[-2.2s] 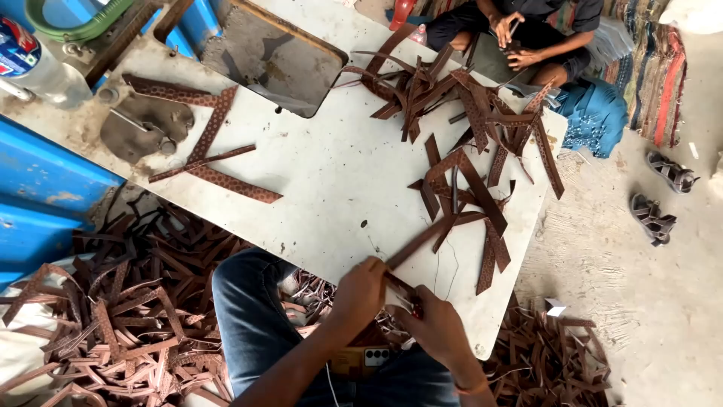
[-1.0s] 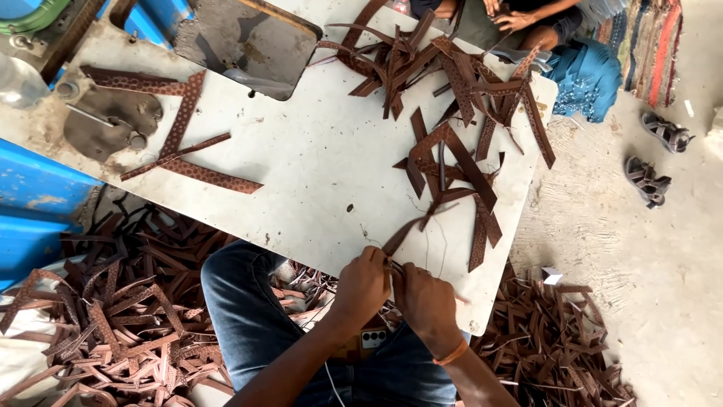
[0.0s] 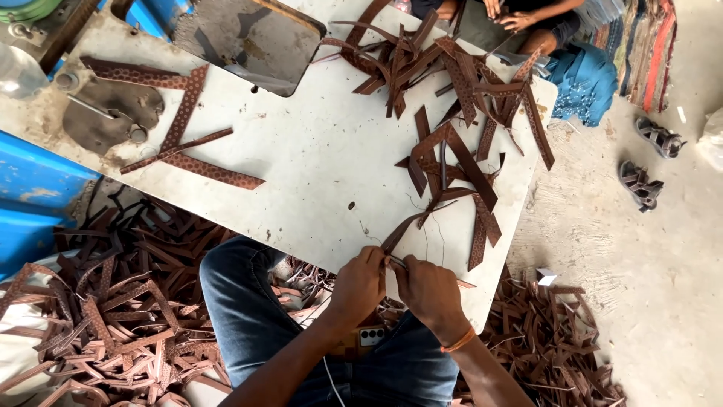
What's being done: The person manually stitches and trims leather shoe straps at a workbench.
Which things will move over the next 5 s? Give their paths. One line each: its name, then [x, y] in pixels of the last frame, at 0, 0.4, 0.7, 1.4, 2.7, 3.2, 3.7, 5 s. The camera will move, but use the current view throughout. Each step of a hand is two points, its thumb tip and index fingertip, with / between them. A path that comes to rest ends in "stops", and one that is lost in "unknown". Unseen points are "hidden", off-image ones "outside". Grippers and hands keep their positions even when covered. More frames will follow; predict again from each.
brown V-shaped leather sandal strap: [389, 250] [388, 249] [389, 251] [389, 250] [365, 251] hidden hidden hidden
brown V-shaped leather sandal strap: [446, 138] [446, 138] [446, 138] [446, 138] [446, 138] [446, 138] [429, 161] [392, 256]
small metal thread snips: [398, 262] [399, 265] [397, 263] [398, 261] [382, 272] [425, 232] [424, 189] hidden
left hand: [387, 265]/[380, 262] [379, 252]/[376, 256] [381, 254]/[378, 258] [381, 253]/[378, 259] [315, 283]/[318, 284] unknown
right hand: [393, 265]/[407, 275] [395, 271]/[411, 276] [396, 270]/[409, 275] [396, 266]/[413, 275] [374, 283]/[384, 260] [418, 229]/[418, 222] [406, 192]/[414, 187] [431, 278]/[429, 272]

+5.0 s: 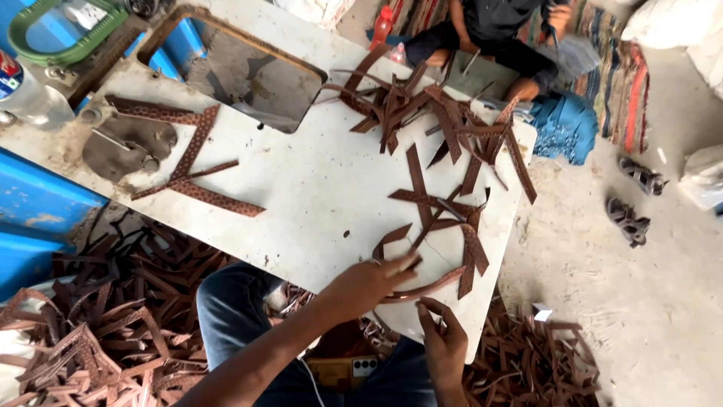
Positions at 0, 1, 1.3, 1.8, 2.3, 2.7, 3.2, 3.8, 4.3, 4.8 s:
brown V-shaped leather sandal strap: [386, 283] [370, 277] [370, 276] [371, 275] stops
small metal thread snips: hidden [411, 293] [393, 280] [407, 283] [403, 290] [400, 295] [387, 288] stops
left hand: [389, 292]/[413, 272] [367, 290]/[368, 280] [358, 296]/[363, 285] [360, 299]/[365, 281] [374, 292]/[373, 274] [371, 276]/[370, 277] [371, 282]/[371, 278] [366, 281]/[369, 277] [367, 285]/[369, 279] [363, 278]/[367, 275]
right hand: [425, 306]/[423, 300] [397, 288]/[404, 281] [376, 278]/[387, 285] [388, 277]/[391, 281] [381, 287]/[382, 287] [385, 295]/[399, 297] [385, 294]/[399, 296] [391, 295]/[403, 291] [381, 288]/[398, 294] [387, 293]/[400, 293]

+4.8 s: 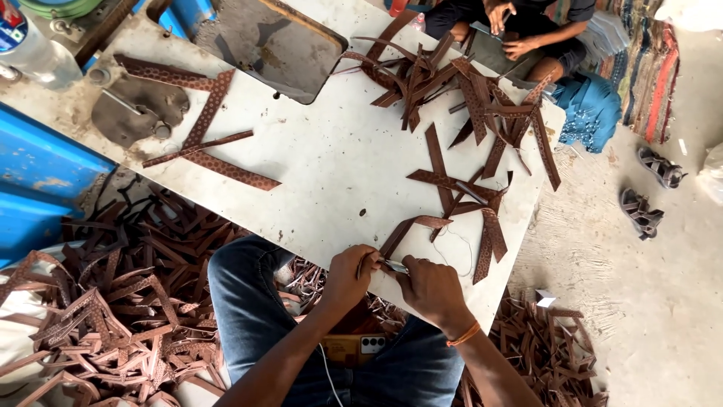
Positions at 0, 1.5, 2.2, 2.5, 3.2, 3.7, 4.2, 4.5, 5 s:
brown V-shaped leather sandal strap: [385, 252] [384, 252] [382, 251] [382, 250] [380, 250] [367, 252] [254, 309] hidden hidden
brown V-shaped leather sandal strap: [450, 209] [450, 209] [450, 209] [450, 209] [450, 209] [450, 209] [450, 209] [448, 203] [391, 221]
brown V-shaped leather sandal strap: [494, 197] [494, 197] [494, 197] [494, 197] [494, 197] [494, 197] [494, 197] [494, 192] [448, 227]
small metal thread snips: [396, 267] [394, 266] [388, 264] [392, 264] [381, 260] [393, 274] [294, 307] [475, 210] [450, 252]
left hand: [372, 256]/[376, 254] [369, 257]/[369, 253] [368, 259]/[368, 255] [362, 253]/[365, 253] [362, 252]/[364, 255] [307, 260]/[317, 259] [316, 279]/[321, 279] [338, 296]/[343, 297] [390, 248]/[393, 227]
right hand: [396, 272]/[409, 273] [392, 270]/[404, 269] [386, 269]/[400, 270] [388, 269]/[402, 268] [382, 265]/[397, 266] [384, 276]/[401, 263] [304, 303]/[299, 272] [476, 211]/[480, 201] [436, 242]/[443, 233]

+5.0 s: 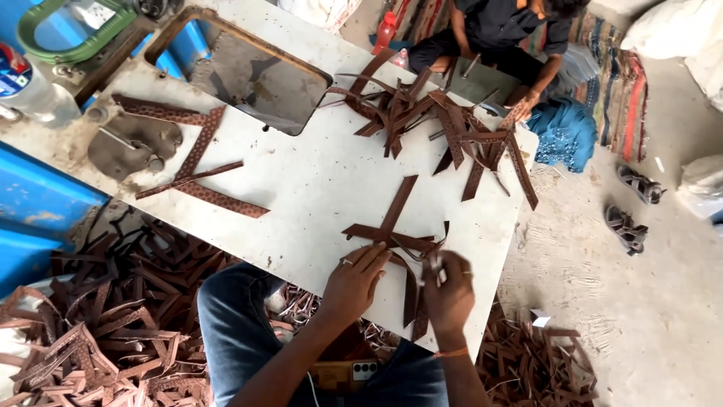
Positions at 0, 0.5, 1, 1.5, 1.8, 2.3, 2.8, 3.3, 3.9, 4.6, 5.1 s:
brown V-shaped leather sandal strap: [381, 244] [359, 269] [365, 275] [364, 280] [365, 282] [368, 281] stops
brown V-shaped leather sandal strap: [433, 246] [451, 224] stops
small metal thread snips: [439, 271] [434, 264] [424, 292] [390, 295] [383, 301] [395, 297] [386, 294] stops
left hand: [382, 270]/[383, 250] [352, 285]/[359, 271] [357, 290]/[365, 283] [360, 296]/[361, 286] [363, 304]/[364, 286] [363, 283]/[361, 284] stops
right hand: [425, 263]/[431, 253] [417, 264]/[430, 248] [407, 290]/[408, 285] [375, 294]/[375, 293] [363, 303]/[361, 302] [385, 295]/[395, 288] [381, 297]/[396, 298] [378, 294]/[394, 301] [380, 292]/[395, 293] [385, 293]/[395, 296] [384, 296]/[396, 301]

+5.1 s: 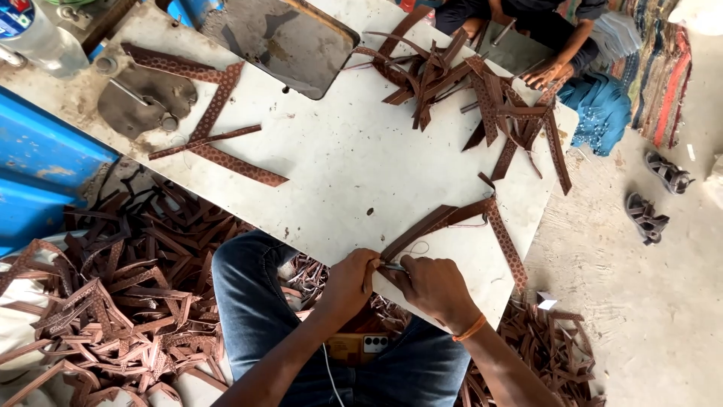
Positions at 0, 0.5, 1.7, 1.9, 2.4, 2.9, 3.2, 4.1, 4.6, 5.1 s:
brown V-shaped leather sandal strap: [383, 259] [383, 256] [383, 255] [383, 257] [376, 261] [375, 259] [378, 260] [371, 257] stops
small metal thread snips: [394, 267] [396, 264] [395, 266] [393, 265] [392, 269] [389, 270] [389, 267] [382, 266] [382, 263] [379, 257]
left hand: [374, 259]/[374, 255] [372, 256]/[374, 256] [369, 252]/[375, 254] [371, 253]/[376, 255] [365, 259]/[368, 260] [367, 260]/[367, 257] [362, 259]/[365, 257] [356, 258]/[355, 254] [348, 251]/[353, 250] [348, 253]/[353, 250]
right hand: [396, 272]/[408, 278] [395, 268]/[408, 272] [393, 268]/[410, 277] [393, 269]/[409, 275] [390, 272]/[406, 279] [387, 272]/[403, 278] [385, 270]/[402, 277] [380, 268]/[394, 271] [378, 266]/[393, 272] [376, 260]/[387, 261]

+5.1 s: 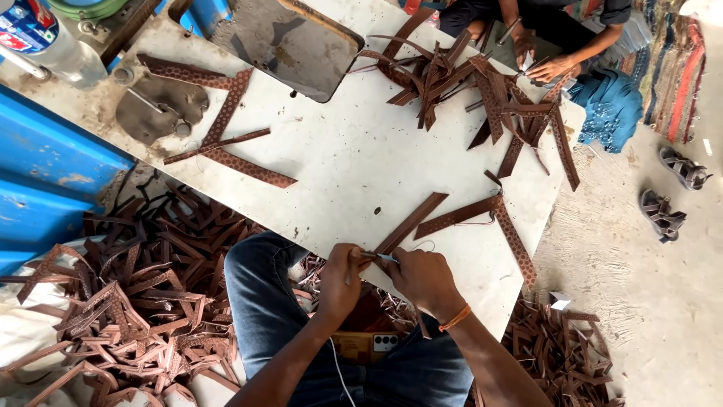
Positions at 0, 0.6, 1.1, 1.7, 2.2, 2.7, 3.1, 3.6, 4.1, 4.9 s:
brown V-shaped leather sandal strap: [496, 203] [496, 203] [496, 203] [496, 203] [496, 203] [496, 203] [482, 215] [396, 265] [398, 264] [397, 257]
small metal thread snips: [387, 259] [387, 260] [386, 262] [400, 279] [438, 280] [470, 251] [490, 233] [416, 277] [432, 254] [441, 252]
left hand: [357, 254]/[361, 252] [357, 255]/[362, 253] [352, 253]/[360, 251] [337, 259]/[348, 260] [222, 278]/[242, 274] [335, 296]/[342, 295] [386, 295]/[389, 293] [394, 282]/[388, 280] [396, 272]/[395, 263] [387, 267]/[395, 257]
right hand: [384, 261]/[395, 262] [381, 262]/[394, 265] [381, 265]/[391, 264] [381, 277]/[393, 279] [418, 269]/[416, 271] [425, 245]/[427, 220] [478, 230]/[488, 229] [411, 280]/[413, 263] [418, 256]/[430, 269] [421, 258]/[424, 261]

